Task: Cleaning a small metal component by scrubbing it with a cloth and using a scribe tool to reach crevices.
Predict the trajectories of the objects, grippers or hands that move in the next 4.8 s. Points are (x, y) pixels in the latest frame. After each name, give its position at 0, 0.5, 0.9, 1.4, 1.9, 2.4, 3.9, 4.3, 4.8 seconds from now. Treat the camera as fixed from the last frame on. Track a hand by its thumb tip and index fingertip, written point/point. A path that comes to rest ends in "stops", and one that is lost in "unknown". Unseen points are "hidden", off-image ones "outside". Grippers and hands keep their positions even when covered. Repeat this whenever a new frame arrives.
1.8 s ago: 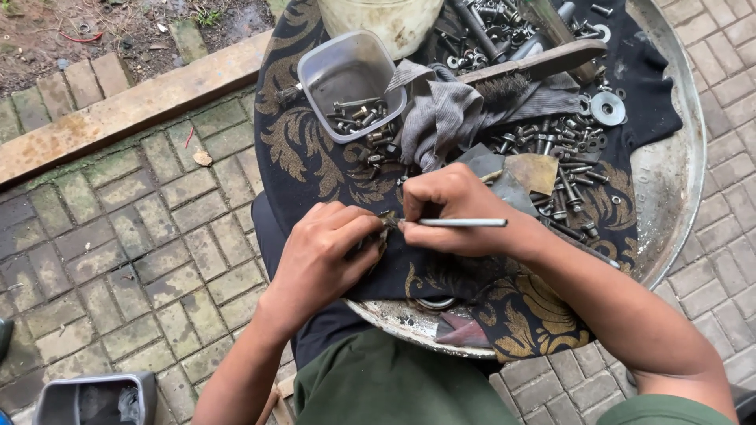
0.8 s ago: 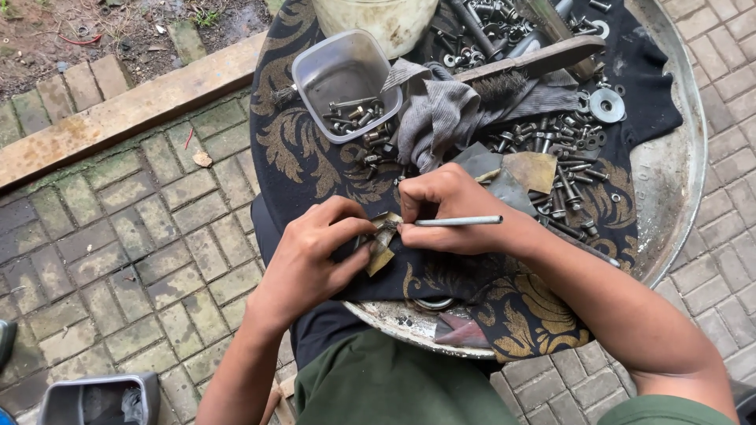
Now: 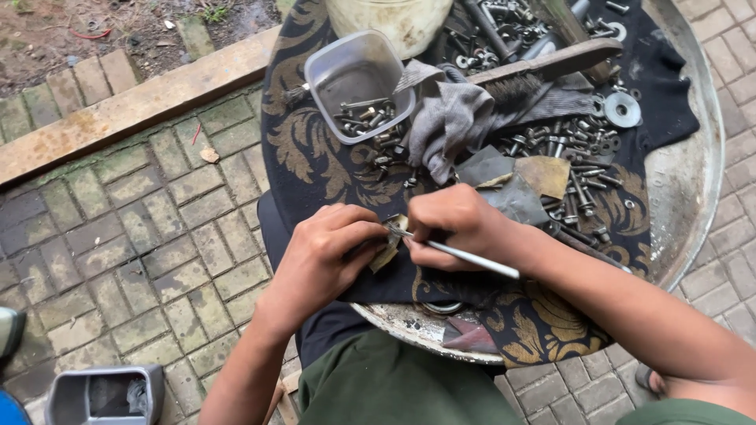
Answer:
thin silver scribe tool: (456, 253) (449, 264) (462, 260) (459, 258) (466, 251) (460, 253) (460, 251) (464, 248) (476, 235)
left hand: (379, 240)/(385, 238) (377, 241)/(382, 237) (378, 240)/(386, 234) (375, 240)/(386, 216) (376, 240)/(385, 222) (376, 240)/(383, 226) (384, 233)/(385, 239) stops
right hand: (400, 235)/(426, 242) (401, 248)/(426, 255) (404, 247)/(432, 252) (402, 240)/(425, 247) (409, 235)/(428, 241) (405, 242)/(429, 248) (406, 239)/(430, 245) (411, 238)/(428, 242) (429, 229)/(441, 234)

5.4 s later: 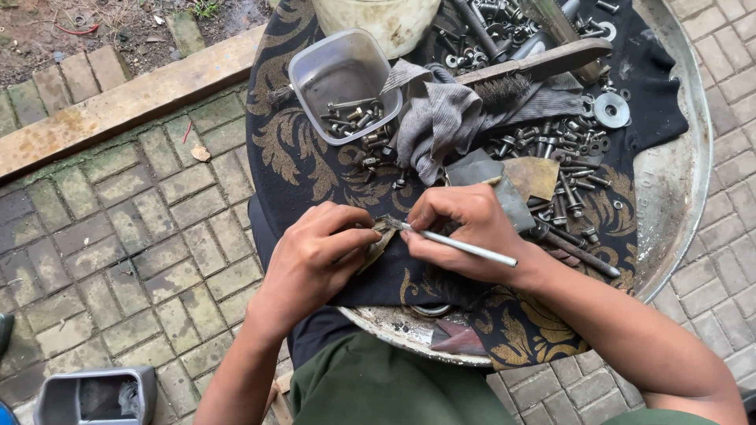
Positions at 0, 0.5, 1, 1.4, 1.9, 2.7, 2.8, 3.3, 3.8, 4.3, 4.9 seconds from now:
thin silver scribe tool: (452, 243) (460, 254) (463, 264) stops
small metal bolt: (382, 226) (383, 222) (382, 213) (418, 192) (407, 220) (412, 230) (413, 231) (419, 234) (410, 241) (417, 237) hidden
small folded sandpaper piece: (378, 244) (380, 240) (380, 268) stops
grey ribbed cloth: (439, 123) (439, 123) (439, 115) (431, 123) (436, 147) (435, 147) (437, 148) (444, 159) (434, 154) stops
left hand: (368, 238)/(375, 246) (366, 235)/(374, 239) (365, 226)/(376, 223) (399, 205)/(411, 200) (397, 225)/(405, 224) (404, 234)/(406, 239) (407, 238)/(407, 238) (409, 258)/(410, 263) (394, 253)/(403, 260) (401, 247)/(416, 254) (410, 251)/(420, 259)
right hand: (406, 231)/(422, 234) (416, 230)/(422, 232) (435, 152)/(451, 148) (445, 126)/(455, 122) (425, 228)/(427, 235) (426, 220)/(423, 228) (423, 219)/(420, 232) (481, 140)/(456, 176) (429, 245)/(433, 245) (432, 214)/(427, 228) (430, 239)/(426, 237)

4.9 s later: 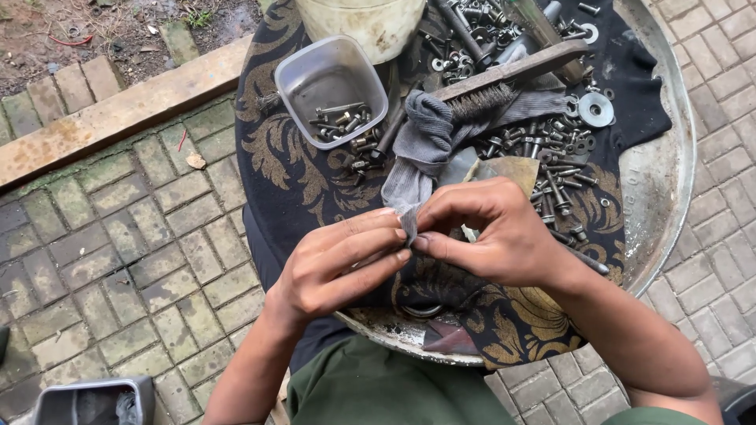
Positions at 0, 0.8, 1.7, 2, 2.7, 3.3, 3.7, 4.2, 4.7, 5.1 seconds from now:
left hand: (400, 248)/(409, 256) (400, 242)/(408, 241) (398, 242)/(396, 242) (393, 243)/(391, 236) (398, 248)/(393, 248) (395, 248)/(395, 255) stops
right hand: (420, 237)/(417, 235) (421, 226)/(411, 229) (436, 191)/(429, 184) (416, 229)/(406, 225) (432, 183)/(423, 192) (411, 239)/(407, 241) (432, 194)/(424, 196) (423, 238)/(425, 245) (425, 207)/(421, 207) (443, 226)/(442, 226)

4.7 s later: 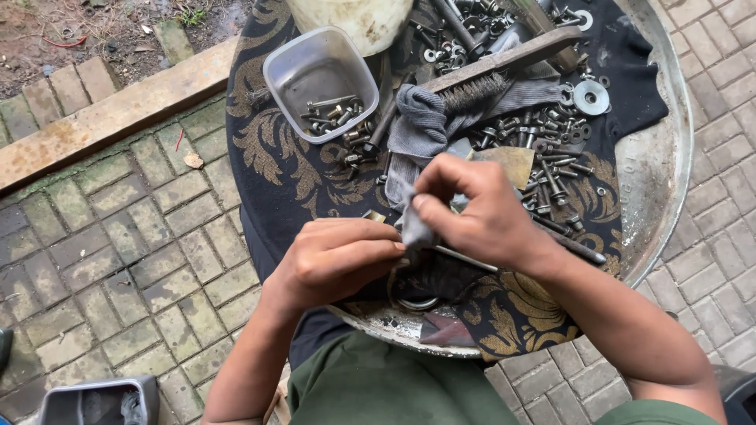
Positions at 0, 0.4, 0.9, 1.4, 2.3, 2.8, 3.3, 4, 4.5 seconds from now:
left hand: (394, 247)/(395, 252) (391, 249)/(391, 251) (394, 249)/(397, 258) (390, 261)/(398, 263) (391, 255)/(393, 263) (390, 253)/(390, 262) (392, 260)/(395, 269) (385, 262)/(395, 265) (385, 256)/(386, 266)
right hand: (418, 201)/(414, 201) (435, 220)/(434, 220) (421, 229)/(421, 236) (442, 202)/(436, 203) (437, 247)/(437, 256) (421, 233)/(419, 238) (423, 237)/(423, 252) (419, 205)/(417, 212) (419, 236)/(415, 246)

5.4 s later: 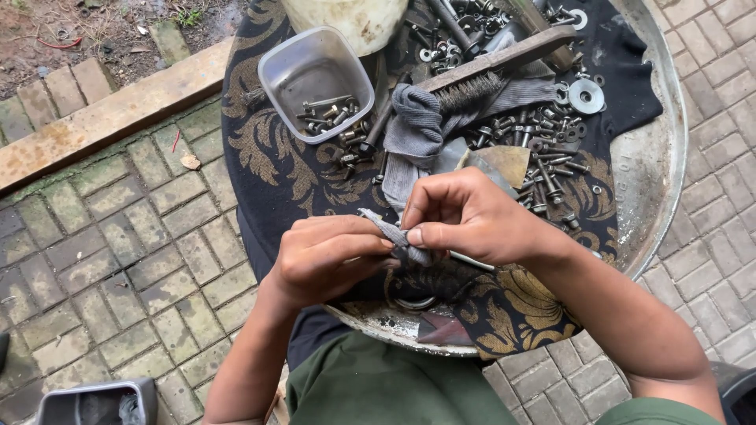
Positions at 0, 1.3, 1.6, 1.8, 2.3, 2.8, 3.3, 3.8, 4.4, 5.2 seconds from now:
small metal bolt: hidden hidden (408, 245) hidden hidden hidden (397, 251) (391, 245) (383, 243) (387, 249)
left hand: (389, 248)/(387, 251) (394, 256)/(398, 261) (395, 253)/(398, 260) (394, 253)/(395, 260) (390, 256)/(389, 249) (395, 258)/(392, 254) (389, 253)/(389, 251) (380, 260)/(375, 245) (372, 250)/(376, 239) (379, 257)/(378, 250)
right hand: (414, 235)/(409, 233) (405, 231)/(408, 235) (421, 212)/(418, 213) (417, 242)/(415, 245) (406, 249)/(402, 252) (407, 253)/(420, 263) (425, 188)/(427, 195) (440, 177)/(441, 164) (423, 234)/(424, 234) (415, 241)/(413, 246)

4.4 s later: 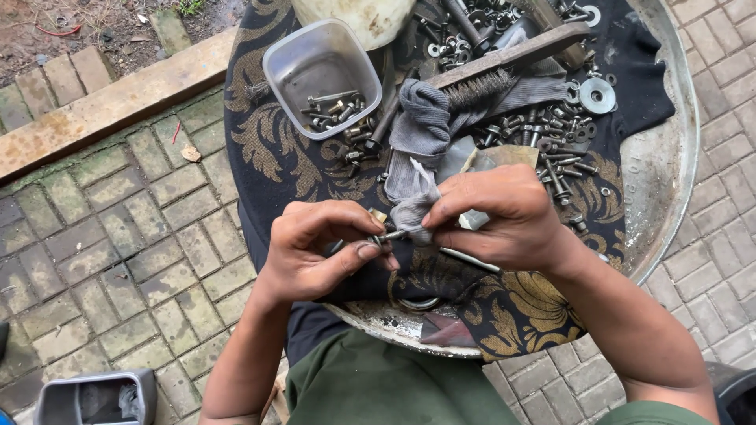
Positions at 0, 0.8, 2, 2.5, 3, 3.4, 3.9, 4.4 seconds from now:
thin silver scribe tool: (451, 253) hidden (434, 251) (350, 235) (369, 198) (400, 205) (420, 227) (413, 239)
small metal bolt: (389, 237) (393, 244) (329, 261) (307, 256) (333, 243) (338, 227) (341, 224) (336, 220)
small folded sandpaper piece: (367, 229) (367, 229) (367, 229) (341, 239) (349, 237) (357, 233) stops
left hand: (378, 244)/(382, 233) (385, 252)/(384, 244) (330, 276)/(328, 250) (314, 269)/(302, 255) (328, 253)/(328, 239) (335, 234)/(338, 221) (330, 227)/(335, 214) (327, 224)/(334, 211)
right hand: (429, 229)/(431, 229) (421, 236)/(419, 241) (431, 248)/(419, 239) (355, 250)/(339, 244) (361, 223)/(352, 197) (395, 224)/(383, 186) (391, 230)/(397, 224) (382, 232)/(395, 235)

